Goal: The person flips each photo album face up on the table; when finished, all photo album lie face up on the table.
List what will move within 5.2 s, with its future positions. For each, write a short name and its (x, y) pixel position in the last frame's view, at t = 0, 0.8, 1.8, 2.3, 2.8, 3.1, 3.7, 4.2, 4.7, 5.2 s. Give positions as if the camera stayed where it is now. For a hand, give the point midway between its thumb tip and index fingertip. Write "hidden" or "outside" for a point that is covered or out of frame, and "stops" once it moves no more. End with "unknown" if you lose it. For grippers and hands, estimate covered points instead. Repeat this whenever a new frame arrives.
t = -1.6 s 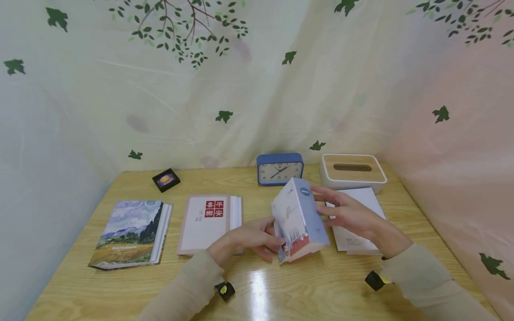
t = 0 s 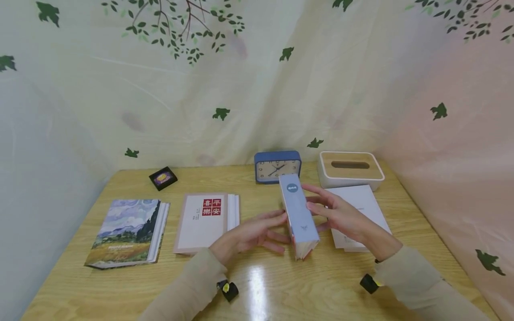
photo album with cartoon teepee cover and blue spine: (299, 217) (296, 213) (292, 218) (290, 219) (291, 220) (291, 220) (292, 221) (290, 222) (283, 223) (283, 223)
left hand: (288, 215) (285, 207) (280, 209) (269, 210) (270, 210) (271, 210) (271, 211) (269, 212) (280, 203) (322, 207)
right hand: (305, 196) (302, 194) (300, 206) (304, 203) (304, 208) (305, 210) (306, 213) (306, 214) (316, 201) (352, 183)

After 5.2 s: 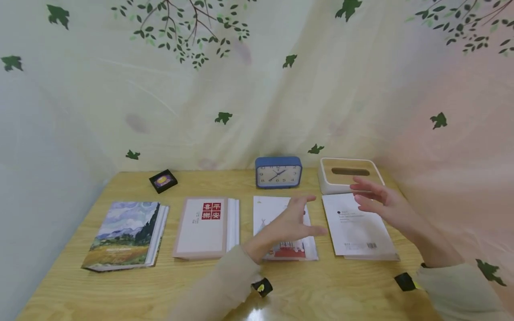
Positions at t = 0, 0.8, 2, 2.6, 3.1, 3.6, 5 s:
white photo album with black text: (358, 226) (358, 226) (362, 225) (362, 225) (363, 224) (365, 222) (371, 220)
left hand: (322, 212) (348, 229) (350, 243) (351, 244) (351, 242) (354, 237) (360, 219)
right hand: (353, 189) (378, 208) (382, 213) (382, 214) (379, 214) (387, 209) (382, 199)

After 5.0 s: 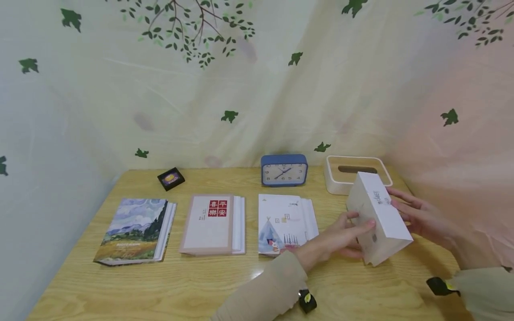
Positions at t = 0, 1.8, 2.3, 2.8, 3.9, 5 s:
white photo album with black text: (377, 219) (367, 217) (364, 224) (364, 223) (367, 227) (367, 228)
left hand: (367, 218) (362, 217) (357, 222) (351, 218) (343, 221) (342, 222)

